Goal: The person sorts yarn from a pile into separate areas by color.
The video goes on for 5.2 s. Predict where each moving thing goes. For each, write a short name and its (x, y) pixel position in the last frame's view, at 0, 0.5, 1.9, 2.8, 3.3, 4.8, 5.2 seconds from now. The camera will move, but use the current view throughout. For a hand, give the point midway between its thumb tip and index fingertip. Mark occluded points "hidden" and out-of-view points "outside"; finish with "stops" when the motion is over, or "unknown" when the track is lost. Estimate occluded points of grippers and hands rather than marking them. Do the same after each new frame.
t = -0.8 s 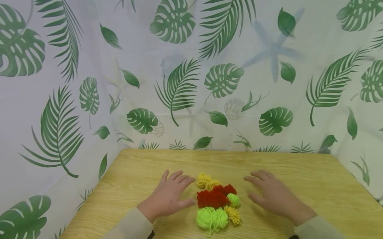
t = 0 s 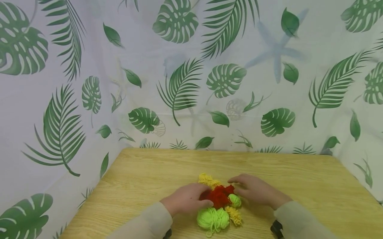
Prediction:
small red yarn bundle: (229, 190) (231, 187) (262, 175) (283, 173) (287, 175) (291, 177) (291, 177)
large red yarn bundle: (217, 197) (216, 197) (215, 199) (215, 199) (215, 198) (267, 169) (277, 173)
left hand: (217, 191) (218, 195) (216, 194) (216, 195) (215, 194) (258, 169) (268, 173)
right hand: (232, 180) (230, 183) (258, 172) (278, 171) (282, 172) (291, 171) (292, 172)

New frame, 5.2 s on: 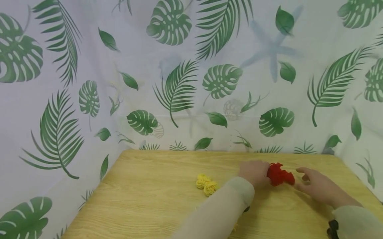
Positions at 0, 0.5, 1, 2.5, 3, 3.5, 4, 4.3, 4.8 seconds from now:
large red yarn bundle: (275, 174) (276, 178) (275, 177) (265, 177) stops
left hand: (267, 173) (268, 175) (269, 176) (256, 178) (232, 187) (215, 203) (212, 208) (212, 211) (210, 212)
right hand: (292, 172) (291, 174) (291, 174) (273, 170) (254, 175) (238, 187) (234, 192) (233, 194) (231, 198)

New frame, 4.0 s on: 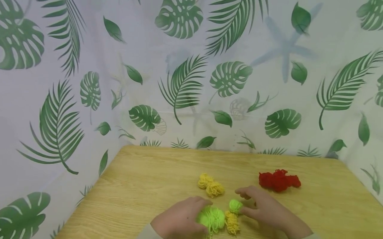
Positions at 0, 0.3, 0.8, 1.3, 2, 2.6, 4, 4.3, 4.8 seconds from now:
small green yarn ball: (236, 206) (236, 206) (236, 208) (237, 208) (232, 188) (230, 171) stops
large green yarn bundle: (212, 220) (213, 220) (213, 220) (212, 221) (210, 223) (210, 224) (214, 219) (214, 189) (218, 165)
left hand: (216, 209) (215, 213) (213, 213) (214, 214) (213, 214) (212, 214) (214, 206) (215, 181) (218, 160)
right hand: (238, 194) (238, 196) (235, 199) (234, 201) (230, 181) (230, 165) (230, 163) (234, 163) (239, 165)

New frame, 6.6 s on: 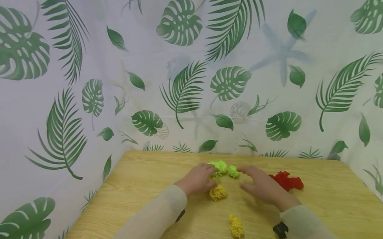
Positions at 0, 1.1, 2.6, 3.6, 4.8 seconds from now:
large yellow yarn bundle: (217, 193) (217, 193) (213, 196) (178, 184) (162, 194)
left hand: (222, 171) (218, 186) (214, 188) (184, 180) (169, 189)
right hand: (239, 171) (236, 215) (237, 223) stops

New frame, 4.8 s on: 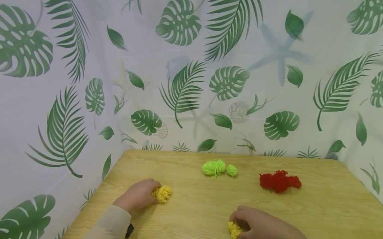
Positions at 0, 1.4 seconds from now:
small yellow yarn bundle: (235, 229) (182, 199)
right hand: (236, 223) (189, 191)

